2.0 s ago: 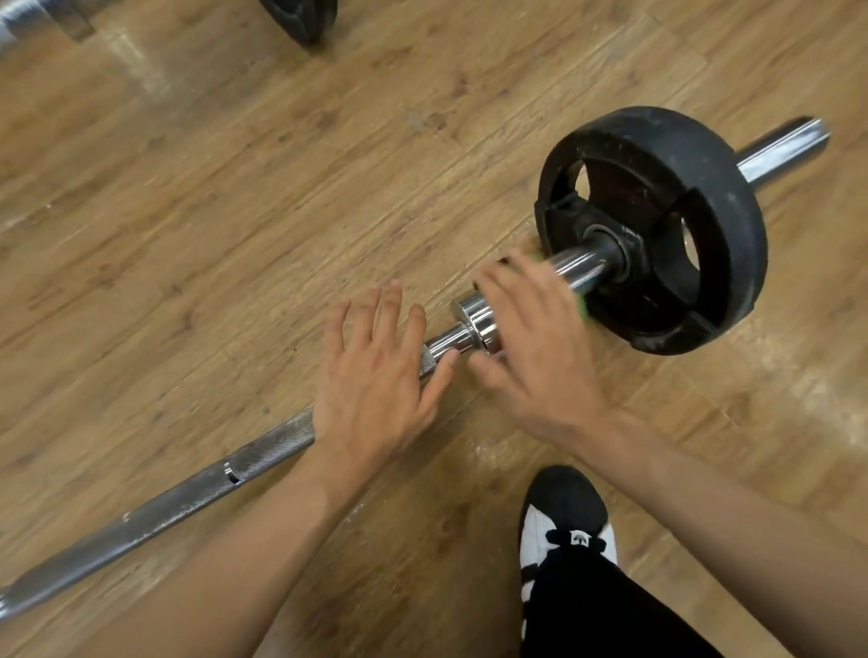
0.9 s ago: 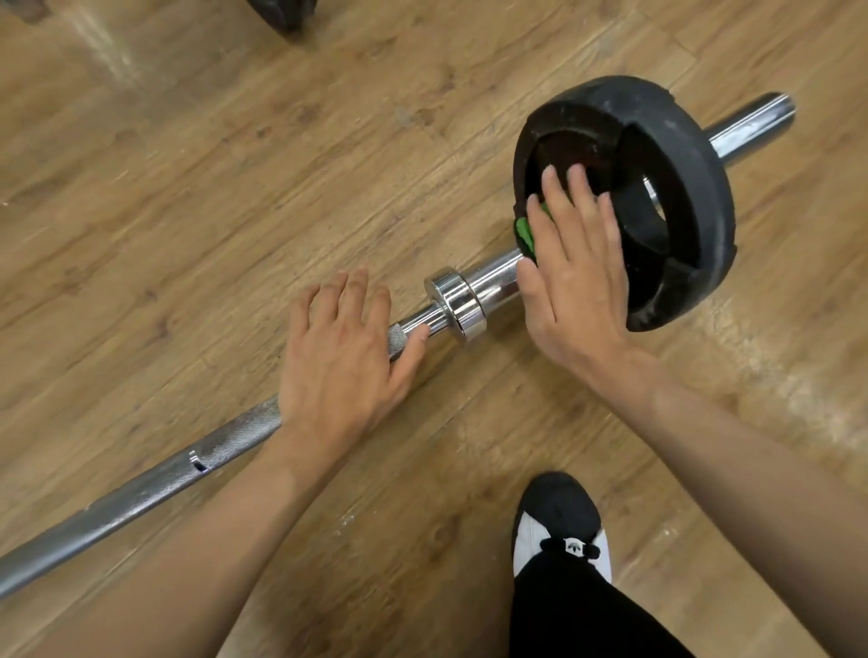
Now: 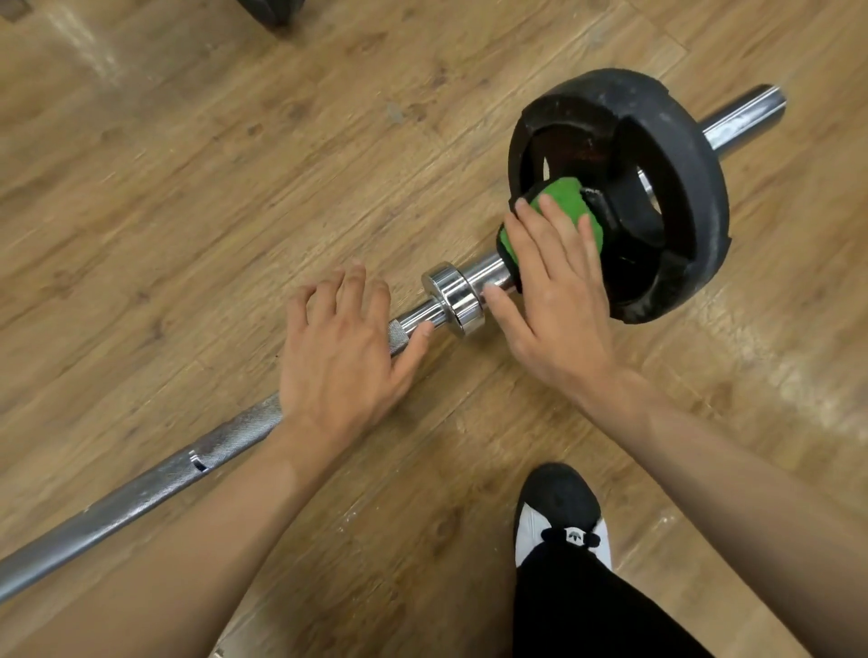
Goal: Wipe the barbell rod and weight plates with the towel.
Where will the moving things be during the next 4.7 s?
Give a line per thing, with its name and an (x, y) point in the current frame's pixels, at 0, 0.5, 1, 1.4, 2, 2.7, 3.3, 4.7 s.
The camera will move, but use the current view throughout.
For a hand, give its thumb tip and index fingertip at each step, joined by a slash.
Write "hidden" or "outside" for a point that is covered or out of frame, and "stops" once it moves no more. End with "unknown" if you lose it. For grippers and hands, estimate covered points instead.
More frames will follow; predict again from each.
green towel with black trim: (553, 220) (528, 264) (524, 303) (523, 291) (563, 270) (515, 265) (569, 312) (554, 311)
steel barbell with black weight plates: (410, 326) (423, 345) (446, 375) (450, 376) (447, 375) (430, 358) (468, 406) (459, 396)
left hand: (422, 317)/(368, 292) (438, 342)/(384, 312) (456, 378)/(412, 340) (457, 383)/(414, 341) (456, 379)/(410, 345) (442, 352)/(398, 334) (480, 419)/(435, 375) (470, 400)/(423, 373)
right hand: (489, 271)/(518, 215) (469, 300)/(478, 266) (504, 326)/(500, 284) (500, 345)/(494, 301) (540, 291)/(537, 272) (465, 320)/(479, 287) (551, 349)/(544, 311) (521, 334)/(531, 316)

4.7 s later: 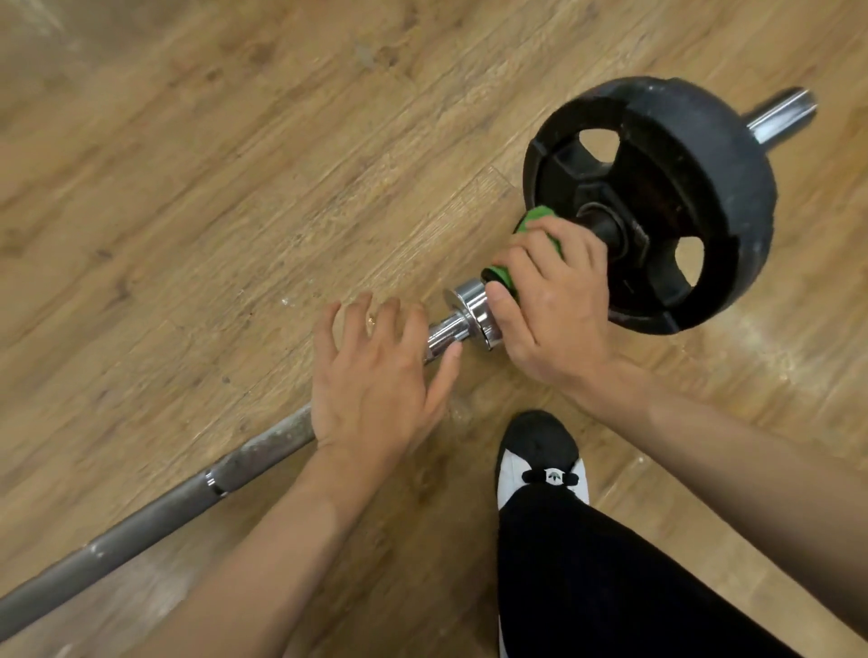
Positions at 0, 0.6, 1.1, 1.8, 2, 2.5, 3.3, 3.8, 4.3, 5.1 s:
green towel with black trim: (529, 247) (431, 223) (413, 224) (421, 243) (440, 261) (456, 280) (457, 310) (466, 307) (423, 249) (375, 181)
steel barbell with black weight plates: (437, 339) (364, 295) (359, 284) (379, 309) (384, 319) (398, 343) (413, 378) (416, 376) (376, 312) (331, 247)
left hand: (447, 341)/(401, 320) (322, 279)/(290, 297) (331, 273)/(278, 292) (353, 306)/(293, 332) (358, 316)/(297, 342) (374, 343)/(314, 367) (396, 387)/(338, 379) (396, 387)/(338, 370) (347, 312)/(286, 304) (292, 230)/(238, 232)
right hand: (496, 267)/(507, 257) (409, 268)/(412, 206) (398, 237)/(402, 174) (406, 233)/(415, 209) (446, 298)/(441, 225) (457, 297)/(455, 251) (452, 301)/(459, 307) (446, 291)/(461, 302) (429, 253)/(424, 214) (367, 172)/(366, 158)

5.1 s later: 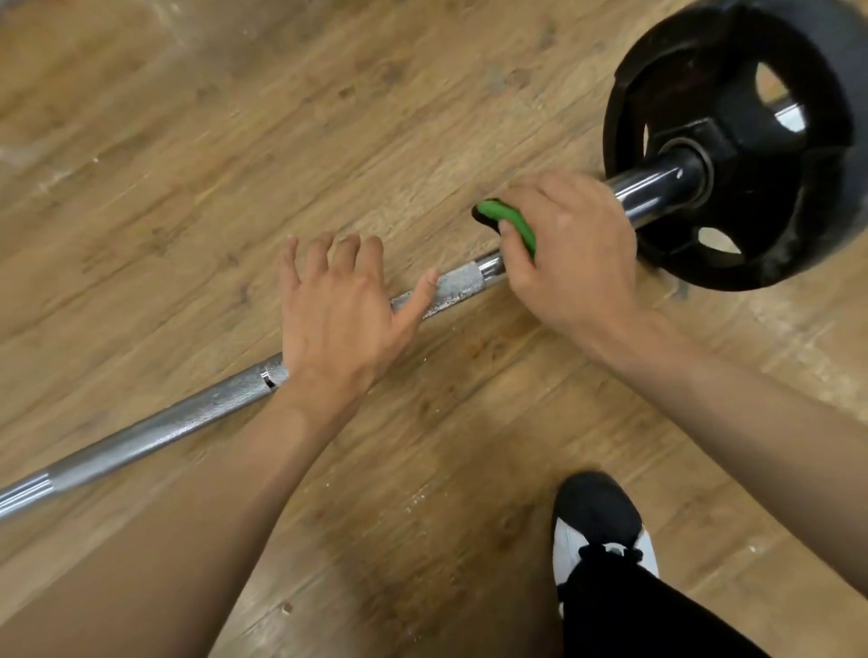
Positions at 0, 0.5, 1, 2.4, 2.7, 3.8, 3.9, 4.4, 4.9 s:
green towel with black trim: (515, 225) (526, 251) (545, 299) (430, 373) (474, 349) (387, 398) (399, 389) (407, 396) (419, 382)
steel barbell with black weight plates: (456, 285) (470, 312) (499, 380) (389, 419) (406, 403) (366, 418) (367, 419) (363, 412) (365, 407)
left hand: (426, 269)/(364, 258) (447, 300)/(379, 290) (471, 362)/(415, 363) (345, 418)/(308, 400) (346, 414)/(305, 400) (338, 404)/(305, 393) (337, 406)/(304, 394) (333, 405)/(304, 401) (336, 403)/(303, 390)
right hand: (511, 217)/(508, 199) (527, 248)/(524, 227) (556, 298)/(552, 290) (438, 376)/(417, 334) (479, 350)/(470, 301) (374, 419)/(379, 373) (388, 408)/(400, 367) (334, 428)/(366, 369) (345, 408)/(364, 348)

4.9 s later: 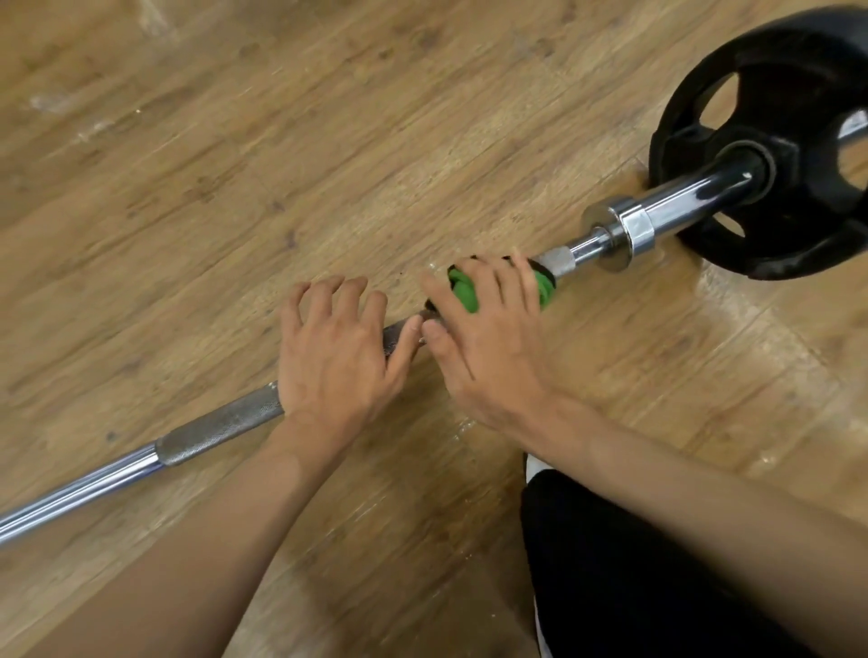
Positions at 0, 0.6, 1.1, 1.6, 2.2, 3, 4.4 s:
green towel with black trim: (491, 288) (483, 287) (531, 222) (516, 191) (488, 147) (467, 203) (538, 326)
steel barbell with black weight plates: (429, 326) (412, 328) (424, 293) (405, 257) (387, 212) (391, 258) (433, 380)
left hand: (408, 315)/(366, 315) (380, 336)/(334, 314) (368, 309)/(322, 296) (354, 267)/(303, 251) (333, 214)/(281, 207) (356, 266)/(300, 257) (384, 384)/(353, 366)
right hand: (432, 305)/(432, 266) (433, 295)/(447, 288) (498, 226)/(518, 219) (502, 199)/(519, 154) (478, 139)/(494, 112) (419, 208)/(436, 207) (468, 318)/(489, 325)

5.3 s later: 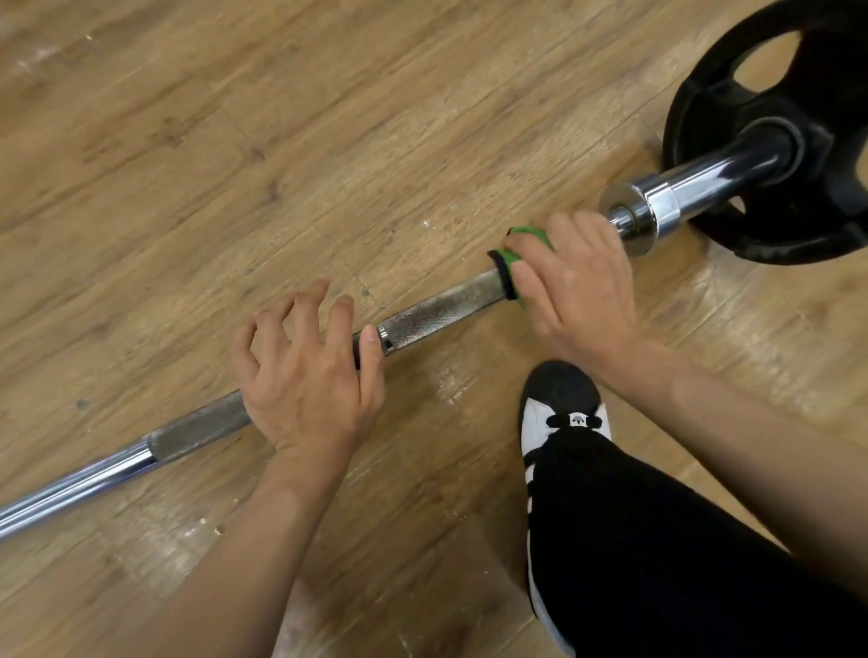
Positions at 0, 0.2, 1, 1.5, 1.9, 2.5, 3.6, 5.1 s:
green towel with black trim: (529, 255) (549, 227) (435, 229) (502, 164) (511, 155) (475, 137) (347, 187) (344, 230)
steel barbell with black weight plates: (437, 312) (434, 299) (363, 267) (406, 241) (402, 226) (357, 209) (274, 225) (249, 281)
left hand: (352, 316)/(330, 304) (346, 301)/(325, 293) (361, 257)/(303, 246) (363, 251)/(304, 236) (351, 232)/(293, 220) (252, 230)/(208, 184) (266, 212)/(207, 167) (225, 297)/(200, 228)
right hand: (518, 240)/(521, 237) (516, 216)/(516, 218) (376, 248)/(387, 218) (474, 168)/(480, 151) (513, 150)/(507, 126) (466, 141)/(473, 112) (287, 242)/(301, 180) (276, 276)/(307, 222)

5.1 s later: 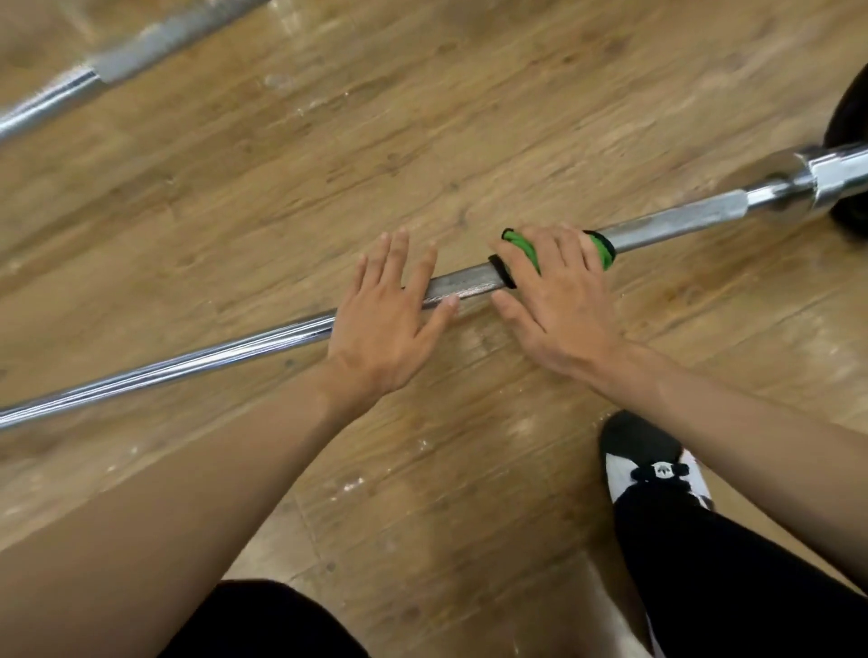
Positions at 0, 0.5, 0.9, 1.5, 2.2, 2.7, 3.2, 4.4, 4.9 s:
green towel with black trim: (548, 254) (601, 240) (504, 303) (580, 285) (583, 260) (578, 243) (453, 287) (591, 247) (593, 233)
steel barbell with black weight plates: (461, 285) (422, 304) (406, 334) (410, 342) (407, 320) (404, 311) (394, 316) (410, 310) (413, 306)
left hand: (452, 294)/(426, 240) (345, 297)/(323, 256) (357, 322)/(332, 287) (373, 349)/(332, 300) (370, 333)/(329, 289) (368, 322)/(322, 289) stops
right hand: (493, 283)/(508, 244) (582, 249)/(592, 222) (434, 317)/(457, 293) (520, 281)/(545, 290) (511, 255)/(537, 272) (544, 238)/(559, 244) (405, 302)/(422, 285) (525, 240)/(548, 252) (566, 232)/(579, 234)

